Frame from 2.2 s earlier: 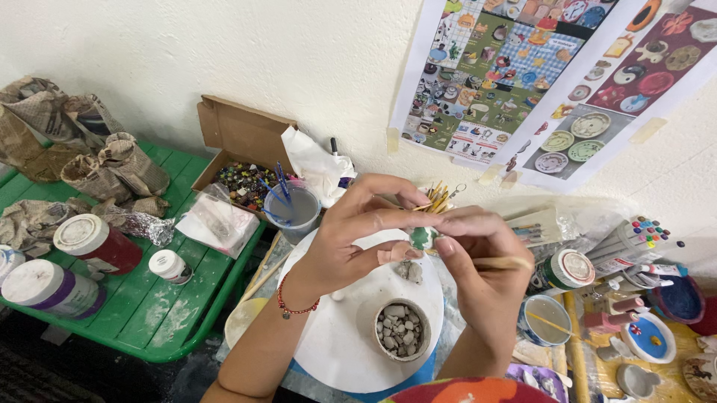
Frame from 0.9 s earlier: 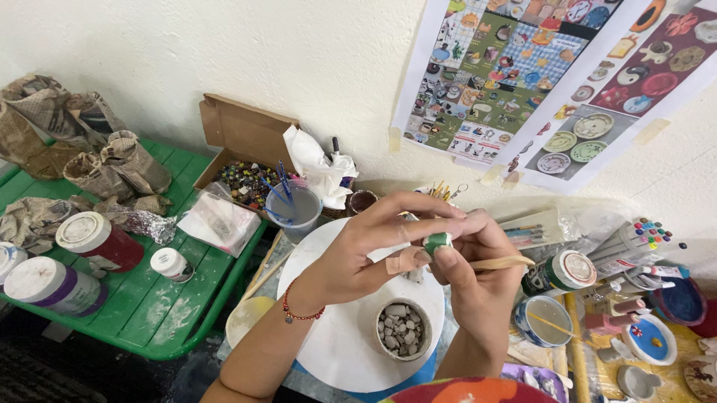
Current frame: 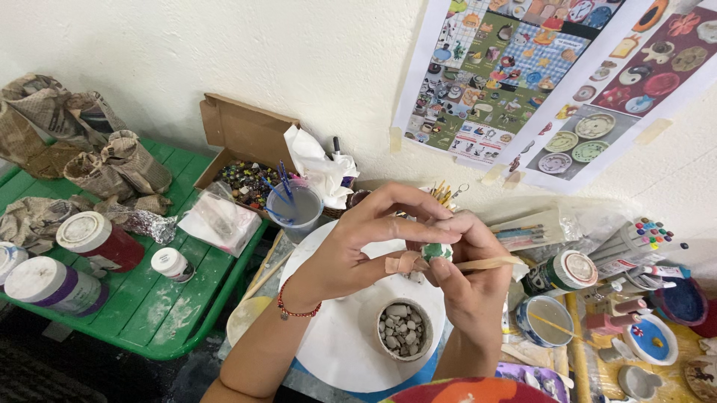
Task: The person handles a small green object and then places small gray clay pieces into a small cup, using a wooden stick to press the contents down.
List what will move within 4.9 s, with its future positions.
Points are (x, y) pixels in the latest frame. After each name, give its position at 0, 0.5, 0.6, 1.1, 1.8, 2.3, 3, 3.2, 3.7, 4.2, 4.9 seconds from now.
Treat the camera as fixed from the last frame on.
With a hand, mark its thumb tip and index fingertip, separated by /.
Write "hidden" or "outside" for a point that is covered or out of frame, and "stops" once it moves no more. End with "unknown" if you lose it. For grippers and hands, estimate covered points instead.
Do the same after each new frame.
green and white clay piece: (437, 253) (436, 254) (438, 256) (436, 244) (437, 237) (429, 231) hidden hidden hidden hidden (452, 346)
wooden modeling stick: (487, 264) (488, 263) (487, 264) (483, 261) (494, 263) (458, 256) (467, 335) (469, 349) (478, 365) (495, 359) (483, 365)
left hand: (423, 269)/(442, 240) (418, 268)/(438, 242) (416, 269)/(437, 241) (421, 258)/(436, 232) (422, 257)/(423, 226) (418, 211)/(425, 214) (453, 286)/(406, 299) (452, 289)/(410, 294) (455, 300)/(411, 312) (483, 308)/(440, 337) (456, 314)/(439, 341)
right hand: (436, 257)/(440, 236) (445, 258)/(433, 242) (446, 258)/(434, 243) (450, 249)/(429, 234) (441, 248)/(444, 222) (428, 232)/(433, 248) (457, 311)/(462, 304) (445, 332)/(442, 322) (455, 348)/(444, 352) (481, 336)/(463, 322) (467, 333)/(460, 357)

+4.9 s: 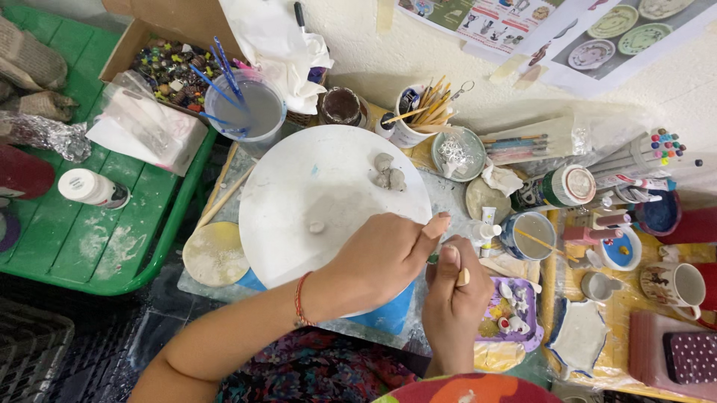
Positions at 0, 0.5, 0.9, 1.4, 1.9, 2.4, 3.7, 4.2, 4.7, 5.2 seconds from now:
green and white clay piece: (432, 259) (425, 257) (419, 256) (412, 254) (405, 256) (408, 256) hidden hidden hidden hidden
wooden modeling stick: (463, 276) (447, 272) (443, 269) (454, 266) (440, 268) (434, 269) (443, 268) (435, 285) (432, 277) (450, 270)
left hand: (445, 230)/(418, 253) (430, 232)/(418, 252) (425, 225)/(412, 259) (418, 217)/(399, 254) (419, 222)/(393, 251) (419, 223)/(400, 250) (425, 250)/(428, 243) (429, 247)/(422, 262) (421, 241)/(430, 243) (413, 242)/(410, 241)
right hand: (451, 244)/(438, 267) (438, 250)/(415, 260) (434, 243)/(415, 258) (435, 248)/(421, 259) (417, 262)/(417, 250) (419, 257)/(419, 239) (437, 243)/(433, 248) (429, 249)/(427, 261) (420, 243)/(426, 249) (429, 241)/(425, 230)

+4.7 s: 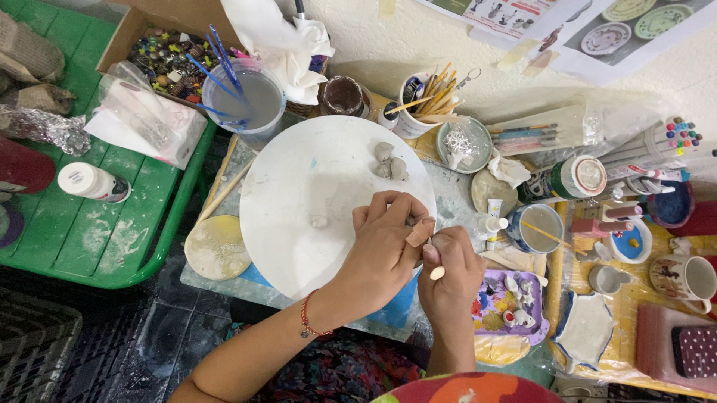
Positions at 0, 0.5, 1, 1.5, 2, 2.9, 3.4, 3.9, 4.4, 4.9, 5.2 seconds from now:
wooden modeling stick: (437, 272) (456, 265) (474, 276) (455, 276) (440, 276) (447, 262) (433, 261) (438, 269) (436, 263) (434, 270) (436, 260)
left hand: (427, 236)/(436, 237) (419, 237)/(415, 235) (416, 237)/(418, 235) (430, 249)/(421, 242) (429, 254)/(422, 248) (421, 233)/(423, 234) (426, 234)/(425, 240) (424, 235)/(425, 248) (426, 235)/(421, 233) (426, 237)/(432, 240) (422, 237)/(416, 231)
right hand: (426, 237)/(432, 243) (434, 236)/(431, 224) (424, 246)/(439, 233) (441, 246)/(440, 250) (435, 243)/(425, 255) (432, 240)/(435, 255) (423, 238)/(419, 240) (427, 240)/(423, 239) (420, 239)/(424, 234) (414, 249)/(418, 249) (417, 251)/(428, 240)

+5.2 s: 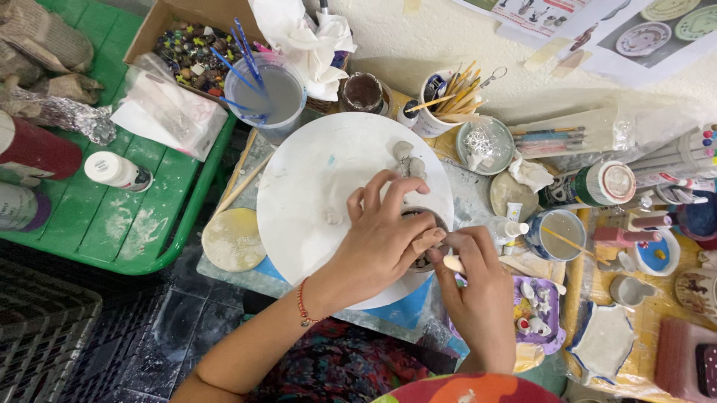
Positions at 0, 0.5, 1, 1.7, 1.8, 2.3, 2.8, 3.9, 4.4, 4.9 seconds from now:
wooden modeling stick: (453, 263) (456, 279) (458, 292) (403, 313) stops
small cup of gray clay pieces: (420, 236) (420, 236) (420, 236) (420, 236) (420, 236) (420, 236) (420, 236) (410, 248) (425, 252) (416, 249)
blue cup of murky water: (557, 235) (557, 235) (557, 235) (557, 235) (557, 235) (557, 235) (557, 235) (557, 235) (586, 244) (545, 265)
yellow paintbrush: (569, 242) (569, 242) (569, 242) (569, 242) (569, 242) (569, 242) (569, 242) (569, 242) (593, 242) (549, 260)
small pale clay piece: (333, 217) (333, 217) (333, 216) (375, 221) (389, 218) (457, 255) hidden hidden hidden hidden
left hand: (439, 240)/(432, 233) (364, 221)/(350, 193) (344, 227)/(331, 209) (372, 236)/(378, 218) (392, 231)/(393, 211) (465, 262)/(458, 254) (447, 275)/(450, 240) (429, 289)/(400, 203) (437, 295)/(420, 208) (430, 286)/(399, 205)
right hand: (433, 253)/(444, 243) (502, 253)/(472, 257) (446, 276)/(454, 274) (401, 319)/(423, 286) (410, 316)/(423, 291) (477, 336)/(492, 320) (458, 266)/(471, 253) (509, 249)/(566, 241) (534, 247)/(595, 239) (470, 311)/(550, 265)

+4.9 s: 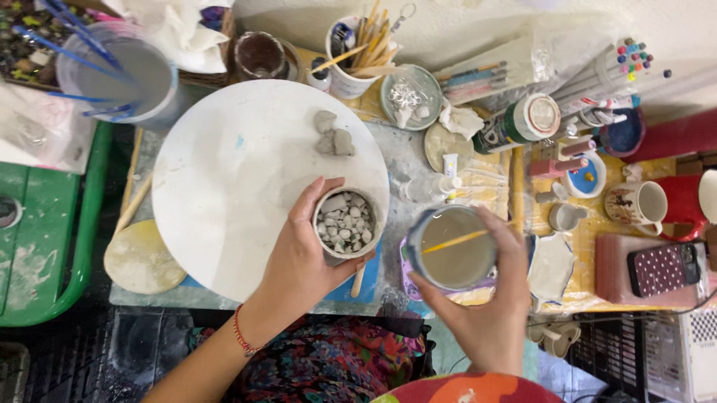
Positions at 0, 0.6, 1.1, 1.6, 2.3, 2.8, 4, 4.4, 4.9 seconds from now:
small cup of gray clay pieces: (345, 224) (329, 225) (330, 228) (320, 231) (331, 229) stops
blue cup of murky water: (454, 247) (221, 212) (147, 221) (164, 229) (156, 227) (118, 237) (120, 233) stops
yellow paintbrush: (458, 241) (227, 194) hidden (169, 208) (173, 211) (129, 220) (134, 216) (141, 219) (135, 217)
left hand: (372, 256)/(317, 178) (362, 260)/(319, 187) (356, 263)/(320, 190) (356, 266)/(311, 182) (359, 267)/(310, 187) (364, 258)/(309, 189) (363, 267)/(319, 181) (363, 260)/(320, 189) (362, 260)/(316, 190)
right hand: (414, 276)/(486, 214) (359, 252)/(394, 176) (356, 254)/(390, 177) (349, 263)/(374, 183) (368, 256)/(411, 178) (353, 267)/(384, 186) (358, 261)/(397, 180) (357, 262)/(386, 185) (354, 261)/(389, 183)

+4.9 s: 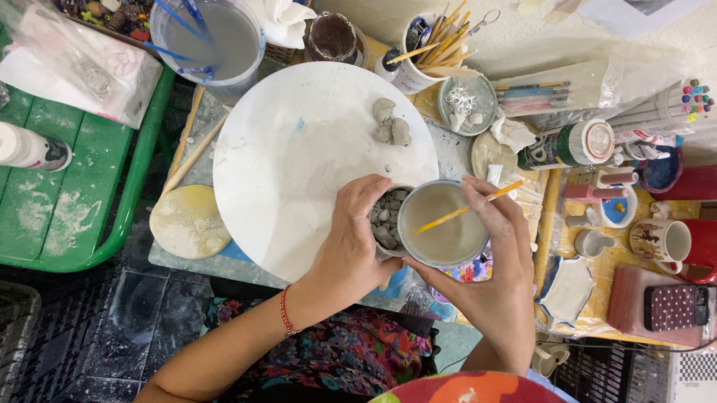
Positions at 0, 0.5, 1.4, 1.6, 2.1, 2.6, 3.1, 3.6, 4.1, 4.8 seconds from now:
small cup of gray clay pieces: (389, 221) (401, 221) (395, 221) (397, 216) (398, 218) (395, 219) (404, 220) (406, 215) (407, 216) (387, 215)
blue cup of murky water: (444, 224) (475, 216) (453, 223) (462, 220) (462, 216) (453, 216) (465, 209) (468, 205) (462, 208) (561, 217)
yellow paintbrush: (469, 207) (498, 202) (478, 206) (487, 204) (485, 202) (478, 201) (487, 191) (492, 189) (486, 193) (585, 217)
left hand: (405, 257)/(385, 181) (405, 259)/(392, 182) (408, 259)/(389, 177) (415, 247)/(374, 175) (414, 250)/(385, 178) (414, 250)/(382, 182) (427, 252)/(389, 190) (427, 246)/(394, 190) (425, 248)/(394, 192) (421, 245)/(373, 182)
right hand: (408, 258)/(469, 186) (436, 253)/(507, 180) (415, 259)/(481, 182) (419, 257)/(492, 180) (427, 254)/(488, 179) (420, 249)/(475, 180) (432, 251)/(492, 167) (436, 245)/(494, 168) (431, 244)/(485, 172) (523, 232)/(601, 197)

